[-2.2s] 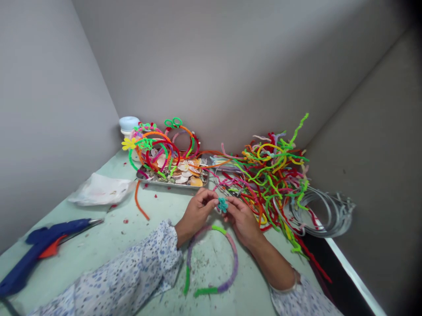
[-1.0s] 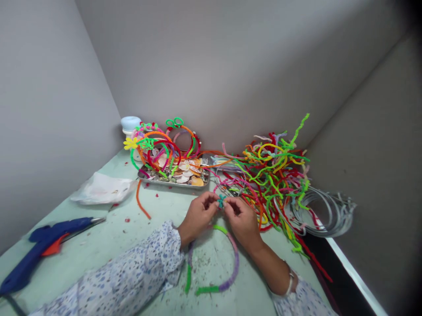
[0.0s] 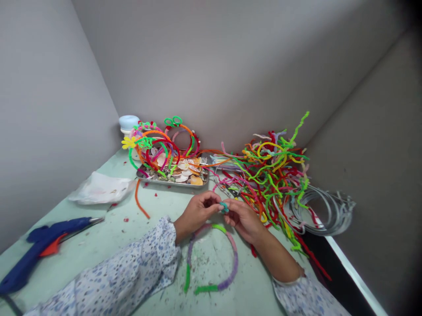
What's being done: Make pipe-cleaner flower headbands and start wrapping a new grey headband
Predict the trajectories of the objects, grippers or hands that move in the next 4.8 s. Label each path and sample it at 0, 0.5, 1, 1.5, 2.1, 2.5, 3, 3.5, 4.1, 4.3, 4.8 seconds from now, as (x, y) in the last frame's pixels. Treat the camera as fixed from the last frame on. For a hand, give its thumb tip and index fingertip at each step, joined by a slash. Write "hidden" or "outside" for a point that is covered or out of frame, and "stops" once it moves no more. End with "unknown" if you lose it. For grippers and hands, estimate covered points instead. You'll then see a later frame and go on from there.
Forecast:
teal pipe-cleaner flower: (225, 208) (222, 203) (226, 199) (221, 202) (220, 202) (221, 202) (221, 205) (221, 204) (222, 199) stops
left hand: (223, 206)/(221, 205) (223, 201)/(219, 204) (220, 196)/(222, 201) (220, 198)/(220, 205) (222, 197)/(218, 203) (223, 201)/(222, 202) stops
right hand: (226, 204)/(222, 207) (227, 204)/(223, 205) (228, 199)/(226, 201) (226, 204)/(223, 204) (224, 200)/(223, 200) (224, 200)/(223, 199) (225, 201)/(221, 198) (223, 199)/(222, 201) (221, 203)/(219, 197) stops

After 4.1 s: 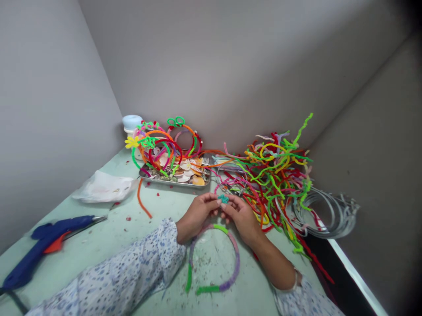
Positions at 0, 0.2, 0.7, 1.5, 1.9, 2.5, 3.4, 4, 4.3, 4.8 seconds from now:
teal pipe-cleaner flower: (224, 199) (223, 200) (223, 200) (222, 203) (221, 204) (225, 208) (226, 208) (221, 208) (224, 208) (224, 205)
left hand: (224, 202)/(222, 202) (223, 202)/(222, 203) (224, 203)/(223, 203) (221, 202)/(219, 204) (222, 203)/(218, 205) (225, 207)/(221, 208) (227, 208)/(223, 207) (224, 213)/(224, 215) (225, 210)/(224, 212) (228, 211)/(225, 203)
right hand: (223, 204)/(221, 198) (224, 204)/(221, 198) (222, 205)/(220, 198) (224, 203)/(221, 204) (223, 204)/(221, 204) (230, 199)/(223, 198) (228, 201)/(225, 198) (225, 206)/(222, 208) (227, 205)/(225, 207) (230, 198)/(227, 203)

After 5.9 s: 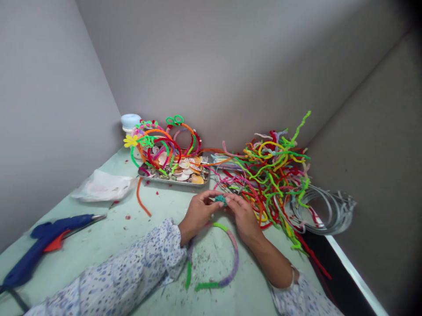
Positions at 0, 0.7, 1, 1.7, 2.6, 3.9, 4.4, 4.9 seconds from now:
left hand: (225, 204)/(223, 195) (225, 205)/(223, 201) (226, 208)/(225, 203) (224, 206)/(222, 202) (226, 208)/(223, 203) (226, 211)/(225, 208) (226, 207)/(225, 204) (223, 210)/(224, 211)

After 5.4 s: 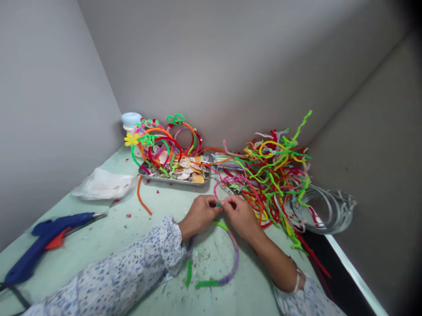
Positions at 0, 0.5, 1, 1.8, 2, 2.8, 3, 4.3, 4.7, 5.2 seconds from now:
teal pipe-cleaner flower: (219, 205) (220, 199) (220, 197) (219, 197) (218, 196) (212, 189) (213, 188) (208, 186) stops
yellow-handled pliers: hidden hidden hidden hidden hidden (240, 198) (240, 198) (250, 194) (239, 208) (238, 205)
left hand: (223, 209)/(223, 211) (220, 193)/(220, 200) (221, 196)/(220, 198) (219, 197)/(217, 197) (217, 197)/(216, 195) (211, 189)/(211, 189) (211, 189)/(211, 189) (208, 187)/(207, 186) stops
right hand: (225, 201)/(225, 206) (227, 197)/(224, 196) (226, 199)/(224, 197) (222, 204)/(222, 206) (223, 204)/(222, 205) (250, 205)/(245, 198) (252, 207)/(244, 200) (244, 196)/(243, 183) (234, 215)/(233, 197) (240, 209)/(232, 194)

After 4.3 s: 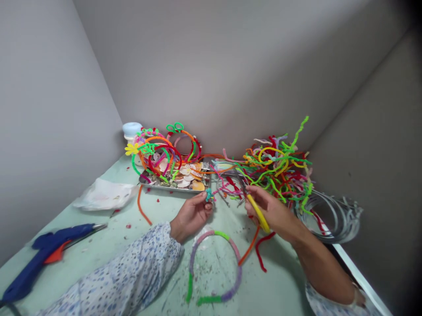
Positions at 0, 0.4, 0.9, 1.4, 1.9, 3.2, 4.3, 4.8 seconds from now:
teal pipe-cleaner flower: (208, 194) (208, 193) (209, 195) (209, 196) (209, 195) (215, 203) (216, 202) (212, 197)
yellow-handled pliers: (251, 201) (240, 216) (239, 213) (238, 212) (238, 213) (232, 215) (233, 215) (237, 211)
short orange pipe cleaner: (250, 247) (246, 255) stops
left hand: (208, 194)/(207, 194) (206, 195)/(206, 194) (208, 195)/(208, 195) (208, 196)/(209, 196) (208, 196)/(209, 197) (214, 204)/(217, 204) (215, 208)/(217, 205) (212, 200)/(212, 200)
right hand: (245, 204)/(244, 190) (235, 224)/(234, 204) (241, 217)/(233, 201) (244, 217)/(232, 201) (244, 216)/(233, 201) (227, 221)/(227, 202) (227, 218)/(227, 203) (228, 217)/(230, 199)

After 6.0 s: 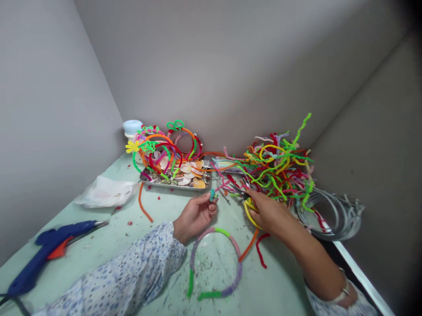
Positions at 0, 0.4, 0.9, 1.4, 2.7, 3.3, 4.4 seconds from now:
teal pipe-cleaner flower: (213, 194) (216, 196) (218, 200) (221, 202) (223, 202) (221, 205) (218, 199)
yellow-handled pliers: (248, 201) (242, 206) (238, 210) hidden hidden hidden hidden
short orange pipe cleaner: (249, 246) (241, 241) (239, 244) stops
left hand: (211, 195)/(212, 195) (214, 198)/(215, 197) (218, 201)/(217, 199) (220, 204)/(220, 201) (226, 209)/(227, 204) (226, 209)/(225, 209) (224, 205)/(222, 201)
right hand: (252, 208)/(246, 191) (247, 212)/(240, 199) (231, 207)/(226, 201) (232, 207)/(227, 207) (228, 205)/(227, 210) (227, 208)/(224, 211) (236, 197)/(235, 191)

